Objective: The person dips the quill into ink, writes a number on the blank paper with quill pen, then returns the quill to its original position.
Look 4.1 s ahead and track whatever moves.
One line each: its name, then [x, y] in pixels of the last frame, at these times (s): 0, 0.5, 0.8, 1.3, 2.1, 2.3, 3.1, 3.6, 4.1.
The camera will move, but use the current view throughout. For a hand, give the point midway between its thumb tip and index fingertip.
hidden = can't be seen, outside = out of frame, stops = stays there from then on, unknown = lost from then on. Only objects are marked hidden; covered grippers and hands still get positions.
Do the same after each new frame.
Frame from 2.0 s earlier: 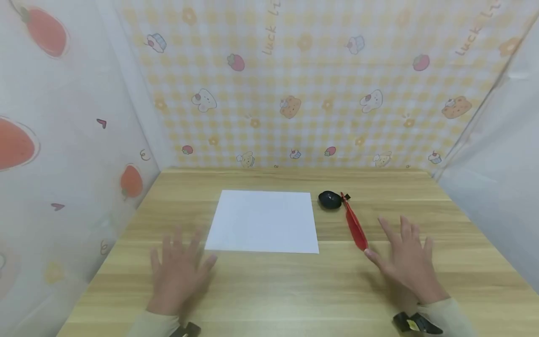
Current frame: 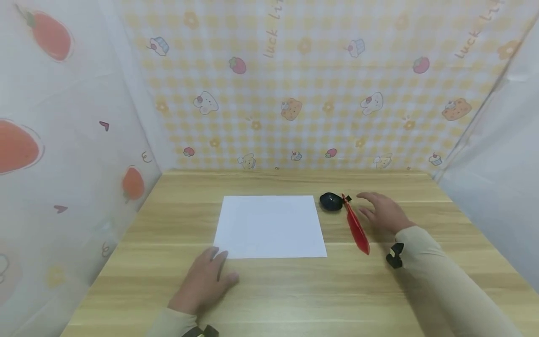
red feather quill pen: [356, 227] [356, 227] [356, 227] [356, 227] [355, 226] [355, 226] [356, 225] [352, 220] [345, 215]
right hand: [356, 203] [350, 206] [349, 206] [348, 207] [347, 211] [348, 212] [352, 209] [350, 206] [342, 203]

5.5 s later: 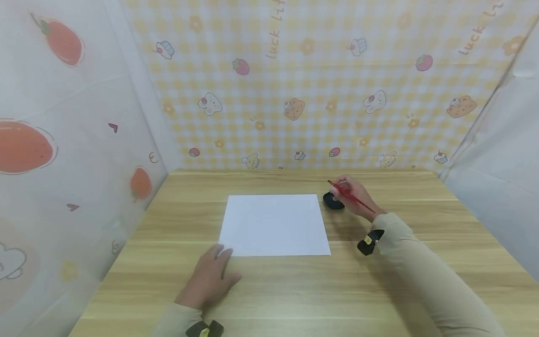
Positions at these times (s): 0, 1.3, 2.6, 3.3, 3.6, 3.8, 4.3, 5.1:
red feather quill pen: [351, 197] [343, 190] [320, 191] [309, 190] [305, 191] [303, 191] [301, 191] [296, 192]
right hand: [331, 188] [311, 190] [292, 196] [283, 196] [280, 197] [279, 197] stops

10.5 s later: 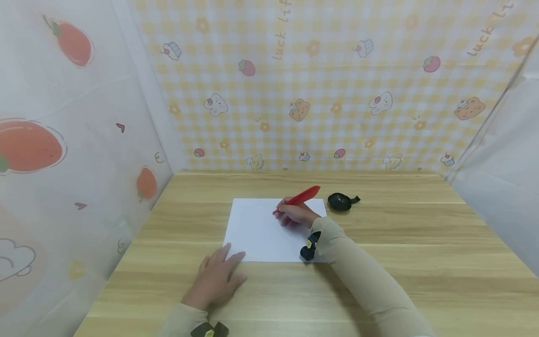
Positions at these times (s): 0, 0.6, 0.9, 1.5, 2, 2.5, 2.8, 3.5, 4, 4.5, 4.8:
red feather quill pen: [298, 198] [299, 201] [299, 202] [299, 205] [299, 206] [299, 206] [299, 206] [299, 208] [300, 210] stops
right hand: [275, 210] [274, 215] [274, 217] [273, 221] [273, 222] [274, 222] [274, 222] [273, 226] [275, 229] [275, 233] [277, 236]

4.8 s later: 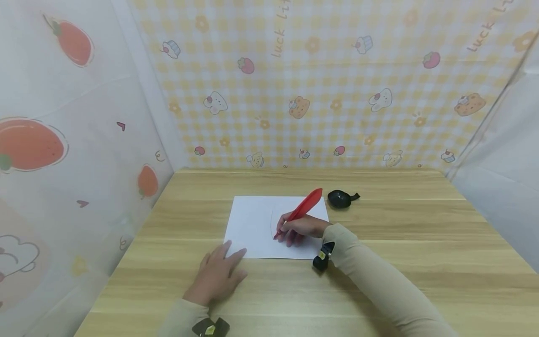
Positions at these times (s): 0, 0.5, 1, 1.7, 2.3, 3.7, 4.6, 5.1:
red feather quill pen: [301, 211] [302, 212] [303, 213] [306, 215] [308, 214] [311, 204] [312, 199] [312, 197]
right hand: [277, 233] [278, 236] [281, 240] [286, 243] [290, 242] [295, 231] [293, 223] [291, 219]

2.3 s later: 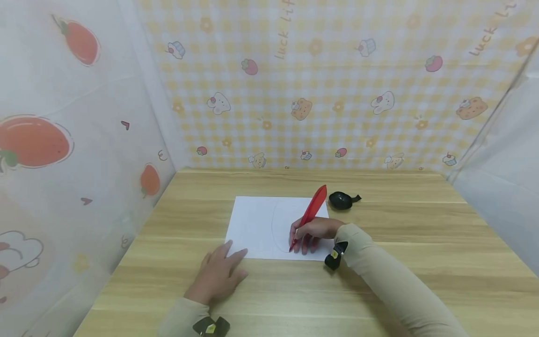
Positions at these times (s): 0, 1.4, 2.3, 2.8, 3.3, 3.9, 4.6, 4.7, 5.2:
red feather quill pen: [310, 214] [313, 205] [314, 200] [314, 198] [313, 198] [312, 199] [308, 199] stops
right hand: [291, 242] [296, 232] [295, 224] [293, 219] [292, 217] [290, 216] [285, 217] stops

